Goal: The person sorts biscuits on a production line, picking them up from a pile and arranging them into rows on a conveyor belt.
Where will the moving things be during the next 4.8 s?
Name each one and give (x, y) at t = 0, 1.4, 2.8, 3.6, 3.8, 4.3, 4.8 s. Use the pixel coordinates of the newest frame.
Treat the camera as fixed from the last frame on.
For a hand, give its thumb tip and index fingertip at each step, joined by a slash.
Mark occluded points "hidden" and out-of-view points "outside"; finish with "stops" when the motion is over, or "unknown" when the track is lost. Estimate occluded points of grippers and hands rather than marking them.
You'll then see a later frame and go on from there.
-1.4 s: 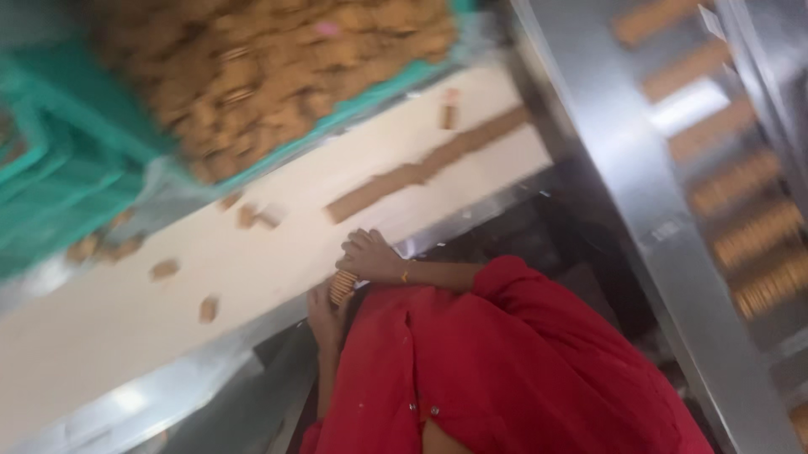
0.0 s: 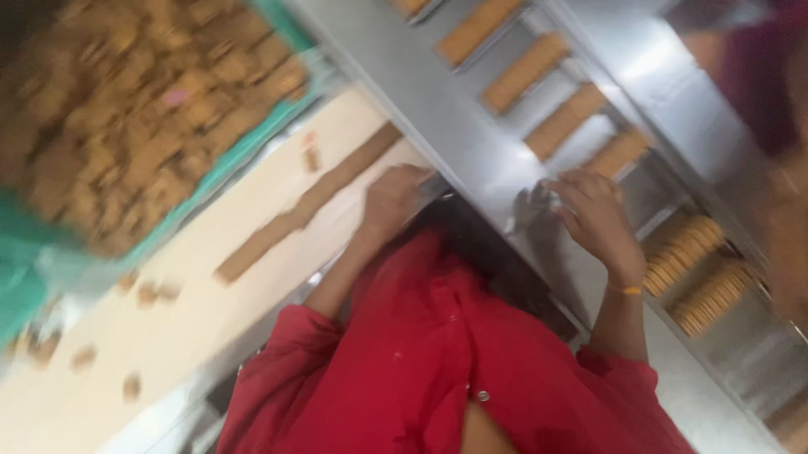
stack of biscuits: (250, 252) (237, 320) (554, 177) hidden hidden hidden hidden
stack of biscuits: hidden hidden (278, 314) (278, 314) (278, 314) (278, 314) (203, 390)
single biscuit: (131, 387) (131, 387) (131, 387) (131, 387) (131, 387) (142, 430) hidden
left hand: (415, 188)/(426, 176) (209, 355)/(177, 337) (553, 228)/(547, 215) (182, 379)/(183, 377) (184, 398)/(167, 393) outside (183, 403)/(153, 398)
right hand: (560, 209)/(547, 186) (216, 328)/(201, 319) (596, 209)/(592, 178) (297, 383)/(279, 367) (258, 421)/(235, 417) (246, 414)/(227, 405) (221, 398)/(209, 391)

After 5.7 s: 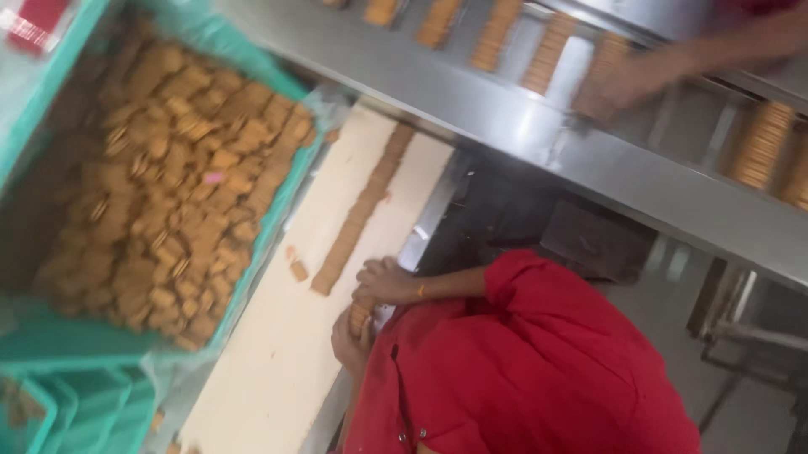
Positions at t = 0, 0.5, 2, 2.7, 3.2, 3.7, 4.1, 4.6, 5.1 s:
stack of biscuits: (361, 311) (538, 80) hidden hidden hidden hidden hidden hidden hidden
stack of biscuits: hidden hidden (391, 243) (355, 272) (352, 288) (354, 290) (415, 212) outside hidden
left hand: (369, 317)/(350, 307) (552, 92)/(569, 57) (232, 367)/(227, 376) (332, 304)/(330, 296) (356, 312)/(325, 298) (364, 304)/(337, 292) (428, 216)/(403, 199) (740, 10)/outside (689, 20)/outside
right hand: (370, 300)/(356, 299) (556, 93)/(553, 49) (445, 271)/(421, 258) (354, 304)/(340, 299) (374, 282)/(346, 251) (375, 288)/(352, 274) (433, 196)/(416, 185) (756, 4)/outside outside

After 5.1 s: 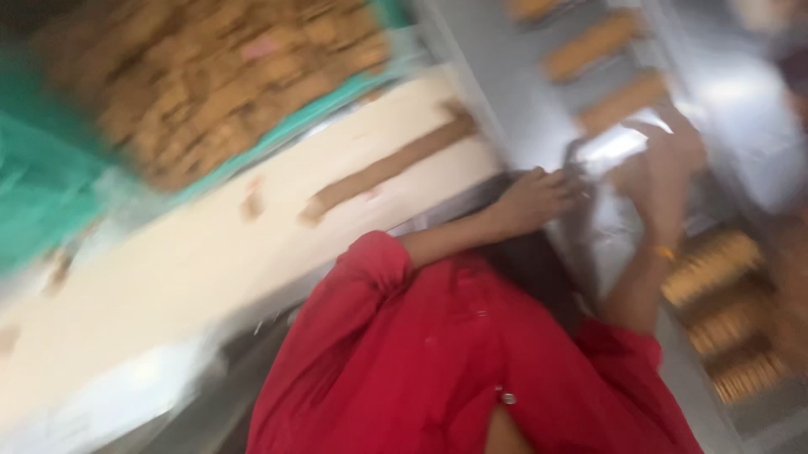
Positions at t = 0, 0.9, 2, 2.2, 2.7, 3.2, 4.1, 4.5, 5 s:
single biscuit: (252, 204) (273, 267) hidden hidden hidden hidden hidden hidden hidden
left hand: (554, 197)/(566, 182) (114, 325)/(94, 313) (86, 381)/(67, 394) (75, 384)/(47, 398) (6, 452)/outside (1, 445)/outside outside outside/(165, 452) (302, 439)/(295, 426)
right hand: (624, 161)/(630, 132) (302, 268)/(287, 260) (145, 342)/(141, 339) (134, 335)/(128, 338) (138, 340)/(125, 342) (151, 360)/(138, 359) (205, 411)/(204, 384) (216, 429)/(213, 423) (328, 431)/(328, 419)

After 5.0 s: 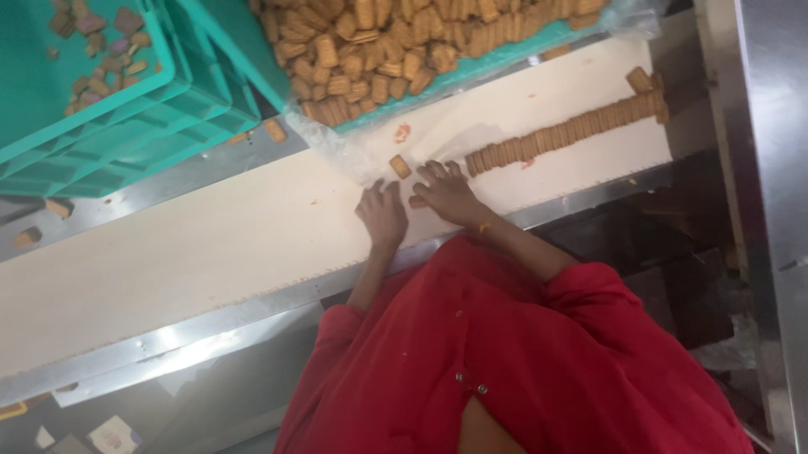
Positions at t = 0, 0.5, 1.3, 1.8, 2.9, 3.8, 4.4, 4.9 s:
stack of biscuits: hidden (477, 161) (569, 109) (589, 85) outside hidden hidden hidden
stack of biscuits: hidden hidden hidden hidden (674, 57) (674, 57) (674, 57) (606, 153)
left hand: (397, 197)/(394, 182) (470, 182)/(453, 152) (576, 127)/(565, 95) (578, 102)/(568, 77) outside (475, 150)/(456, 137) (531, 124)/(527, 106) (567, 175)/(566, 145)
right hand: (422, 199)/(424, 191) (498, 169)/(488, 143) (572, 119)/(568, 90) (615, 107)/(626, 87) outside (776, 48)/outside outside/(801, 6) (608, 133)/(611, 135)

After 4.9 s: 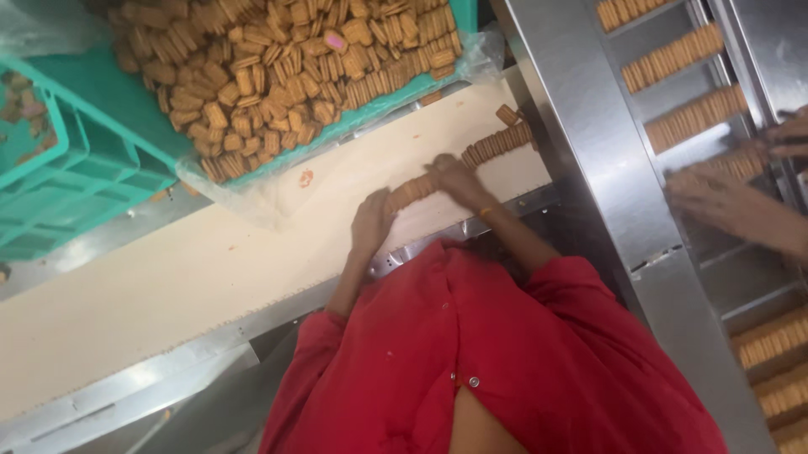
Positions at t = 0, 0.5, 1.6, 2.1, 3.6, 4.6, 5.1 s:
stack of biscuits: (414, 190) (571, 95) (537, 114) (460, 168) (696, 86) outside hidden
left hand: (395, 214)/(386, 187) (548, 125)/(548, 88) (519, 170)/(502, 132) (443, 190)/(438, 164) (662, 109)/(684, 65) (601, 140)/(611, 101) (290, 72)/(262, 44)
right hand: (426, 171)/(433, 172) (564, 112)/(565, 82) (550, 151)/(555, 118) (473, 171)/(472, 144) (647, 122)/(670, 83) (687, 84)/(719, 32) (426, 102)/(421, 78)

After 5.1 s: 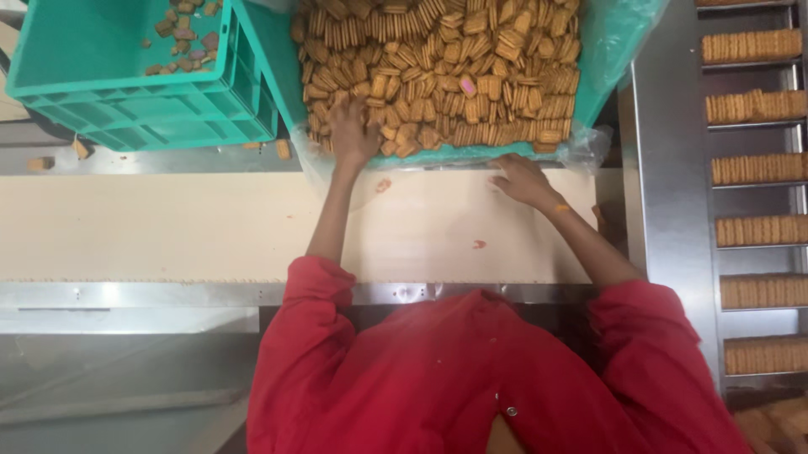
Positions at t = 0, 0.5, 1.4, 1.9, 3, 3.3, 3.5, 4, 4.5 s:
handful of biscuits: hidden hidden (342, 208) (454, 257) (426, 319) (447, 302) (484, 282) (506, 289) (432, 229)
left hand: (375, 125)/(359, 96) (310, 103)/(284, 73) (347, 223)/(331, 192) (461, 270)/(461, 248) (449, 319)/(439, 305) (461, 303)/(464, 289) (503, 286)/(498, 277) (508, 300)/(506, 277) (437, 238)/(426, 215)
right hand: (490, 183)/(491, 161) (362, 93)/(349, 58) (362, 108)/(353, 84) (478, 267)/(481, 254) (541, 245)/(538, 230) (540, 301)/(538, 280) (530, 279)/(531, 268) (509, 302)/(510, 275) (442, 227)/(453, 202)

